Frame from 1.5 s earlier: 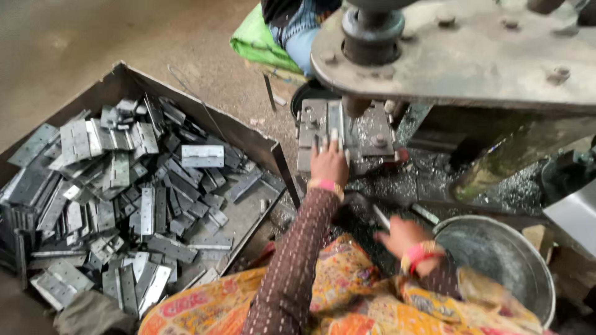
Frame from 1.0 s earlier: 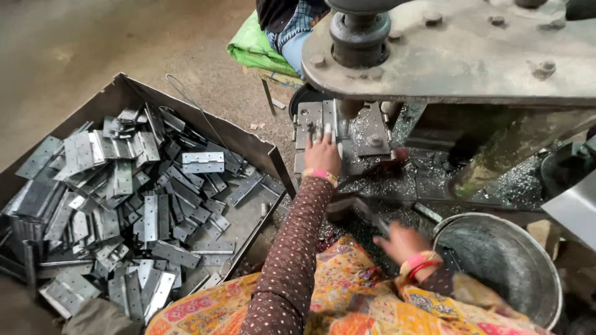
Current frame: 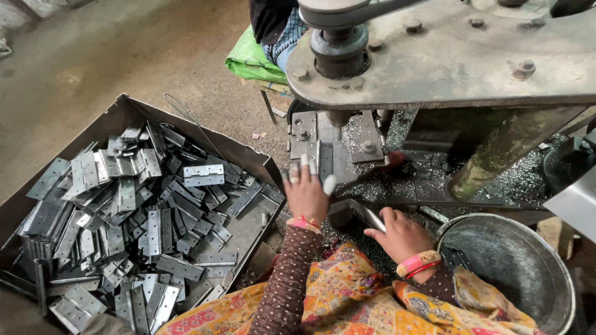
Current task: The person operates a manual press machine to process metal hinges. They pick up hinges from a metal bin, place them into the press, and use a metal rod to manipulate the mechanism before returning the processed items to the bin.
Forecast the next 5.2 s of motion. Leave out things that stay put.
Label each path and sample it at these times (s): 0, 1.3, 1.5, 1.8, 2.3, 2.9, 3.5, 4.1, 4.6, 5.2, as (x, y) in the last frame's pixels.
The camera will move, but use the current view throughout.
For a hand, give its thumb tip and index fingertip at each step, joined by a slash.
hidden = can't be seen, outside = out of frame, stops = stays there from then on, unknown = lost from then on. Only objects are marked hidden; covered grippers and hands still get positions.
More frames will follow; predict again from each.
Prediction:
bent metal lever handle: (365, 212) (376, 215) (371, 226) (375, 216) (376, 214) (382, 210) (368, 212) (371, 213) (370, 213) (375, 218)
steel butt hinge: (319, 160) (336, 140) (335, 137) (334, 134) (331, 120) stops
steel butt hinge: hidden hidden hidden hidden hidden (186, 204) (293, 156) (341, 177) (340, 167) (340, 150)
left hand: (327, 179)/(312, 166) (342, 169)/(335, 166) (343, 165)/(337, 167) (337, 167)/(335, 168) (314, 168)/(315, 163) (201, 208)/(185, 203) (296, 184)/(299, 168) (350, 203)/(339, 196) (350, 192)/(338, 184) (342, 172)/(338, 169)
right hand: (368, 233)/(386, 218) (379, 243)/(397, 234) (382, 255)/(398, 250) (379, 246)/(396, 237) (387, 245)/(407, 243) (396, 242)/(414, 234) (382, 242)/(400, 238) (378, 242)/(397, 232) (380, 242)/(399, 234) (384, 245)/(403, 240)

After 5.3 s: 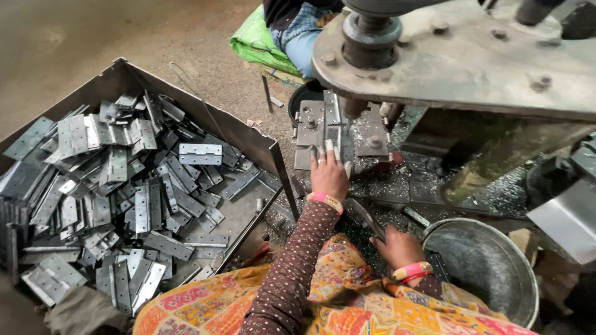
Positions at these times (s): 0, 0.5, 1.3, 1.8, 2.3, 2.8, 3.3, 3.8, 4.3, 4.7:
steel butt hinge: (340, 144) (339, 150) (338, 140) (340, 135) (336, 124) (347, 176) (328, 160) (343, 149) (339, 138) (342, 131)
left hand: (339, 169)/(335, 162) (337, 172)/(334, 168) (339, 171)/(336, 167) (339, 163)/(334, 160) (330, 151)/(328, 151) (340, 187)/(339, 176) (329, 177)/(312, 162) (345, 168)/(336, 163) (340, 164)/(332, 162) (341, 161)/(336, 158)
right hand: (372, 243)/(388, 240) (372, 247)/(387, 248) (368, 241)/(386, 237) (367, 244)/(384, 239) (365, 248)/(381, 245) (366, 221)/(387, 208) (364, 225)/(383, 212) (371, 251)/(385, 247) (371, 248)/(386, 246) (370, 237)/(387, 232)

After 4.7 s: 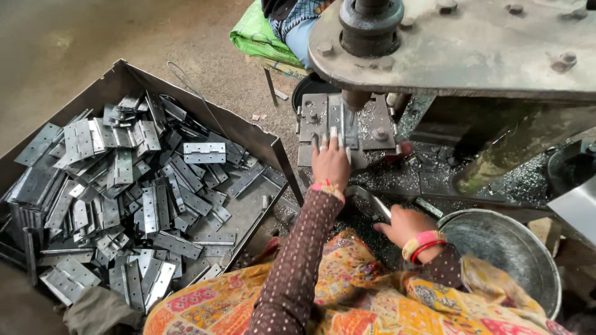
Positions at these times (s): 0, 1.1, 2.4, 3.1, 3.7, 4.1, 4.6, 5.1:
bent metal lever handle: (374, 200) (385, 209) (368, 212) (376, 219) (376, 214) (373, 218) (374, 215) (372, 210)
steel butt hinge: (343, 123) (339, 109) (339, 109) (339, 109) hidden hidden hidden hidden
steel butt hinge: hidden hidden (330, 158) (346, 146) (344, 133) (344, 126) (342, 113) (346, 167)
left hand: (344, 154)/(340, 150) (291, 175)/(291, 164) (334, 175)/(317, 162) (342, 175)/(340, 165) (345, 164)/(342, 159) (346, 155)/(344, 153) (342, 142)/(338, 145) (346, 190)/(344, 176)
right hand: (379, 229)/(397, 223) (392, 236)/(408, 233) (379, 243)/(397, 235) (386, 250)/(403, 247) (384, 246)/(403, 243) (382, 245)/(399, 245) (384, 243)/(401, 244) (374, 224)/(395, 212)

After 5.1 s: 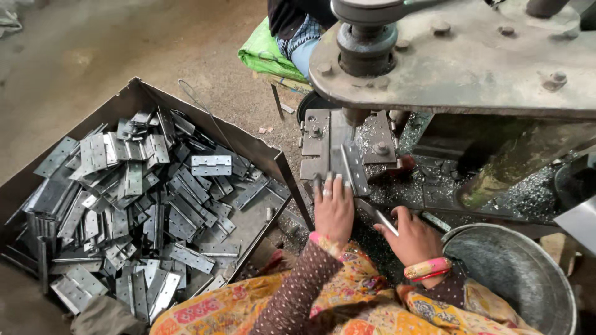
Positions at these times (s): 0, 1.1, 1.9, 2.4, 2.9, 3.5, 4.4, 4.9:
bent metal lever handle: (373, 212) (378, 217) (377, 222) (378, 219) (381, 221) (376, 214) (384, 214) (390, 208)
steel butt hinge: (348, 169) (347, 152) (349, 152) (348, 139) (350, 128) (348, 119) stops
left hand: (348, 192)/(346, 178) (357, 169)/(343, 161) (346, 180)/(343, 173) (350, 173)/(344, 167) (354, 160)/(349, 164) (350, 170)/(348, 166) (292, 177)/(291, 164) (214, 210)/(202, 208)
right hand: (376, 226)/(396, 214) (385, 245)/(401, 234) (385, 254)/(402, 251) (387, 247)/(404, 250) (387, 244)/(405, 242) (383, 240)/(401, 242) (391, 245)/(410, 241) (402, 240)/(421, 235)

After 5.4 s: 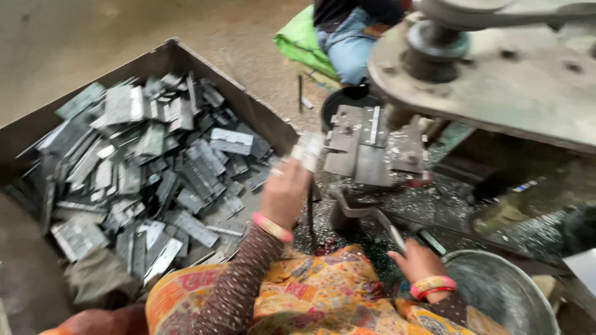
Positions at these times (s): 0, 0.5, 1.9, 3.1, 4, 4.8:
bent metal lever handle: (384, 221) (386, 221) (386, 229) (383, 235) (387, 227) (385, 226)
steel butt hinge: (307, 153) (371, 164) (373, 146) (375, 128) (366, 164) (371, 165)
left hand: (299, 182)/(302, 168) (368, 190)/(364, 184) (369, 172)/(365, 171) (371, 153)/(365, 158) (371, 172)/(368, 163) (378, 185)/(366, 179)
right hand: (390, 253)/(409, 253) (387, 251)/(406, 247) (389, 256)/(406, 258) (388, 261)/(402, 267) (388, 237)/(414, 223) (387, 258)/(403, 245)

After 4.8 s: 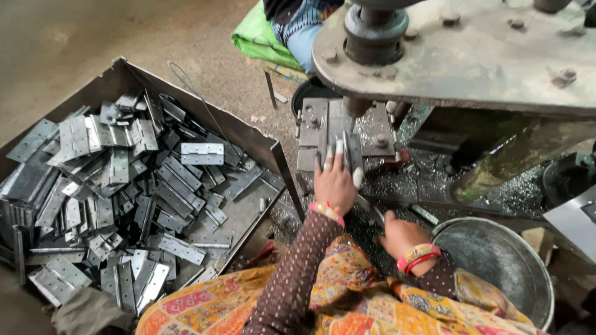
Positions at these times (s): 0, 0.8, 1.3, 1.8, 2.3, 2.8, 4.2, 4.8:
bent metal lever handle: (372, 209) (373, 222) (371, 215) (373, 215) (381, 206) (393, 206) (372, 210) (375, 207)
steel butt hinge: (346, 153) (345, 138) (345, 121) (344, 113) stops
steel butt hinge: hidden hidden hidden hidden hidden (192, 194) (347, 156) (347, 141)
left hand: (356, 170)/(344, 166) (348, 162)/(342, 155) (349, 153)/(346, 153) (344, 147)/(341, 149) (261, 173)/(253, 162) (217, 197)/(204, 188) (349, 179)/(343, 167) (352, 174)/(343, 168)
right hand: (378, 240)/(392, 225) (381, 245)/(398, 243) (378, 242)/(394, 240) (378, 241)/(396, 239) (392, 237)/(411, 233) (402, 238)/(419, 231) (376, 238)/(397, 231) (382, 232)/(400, 228)

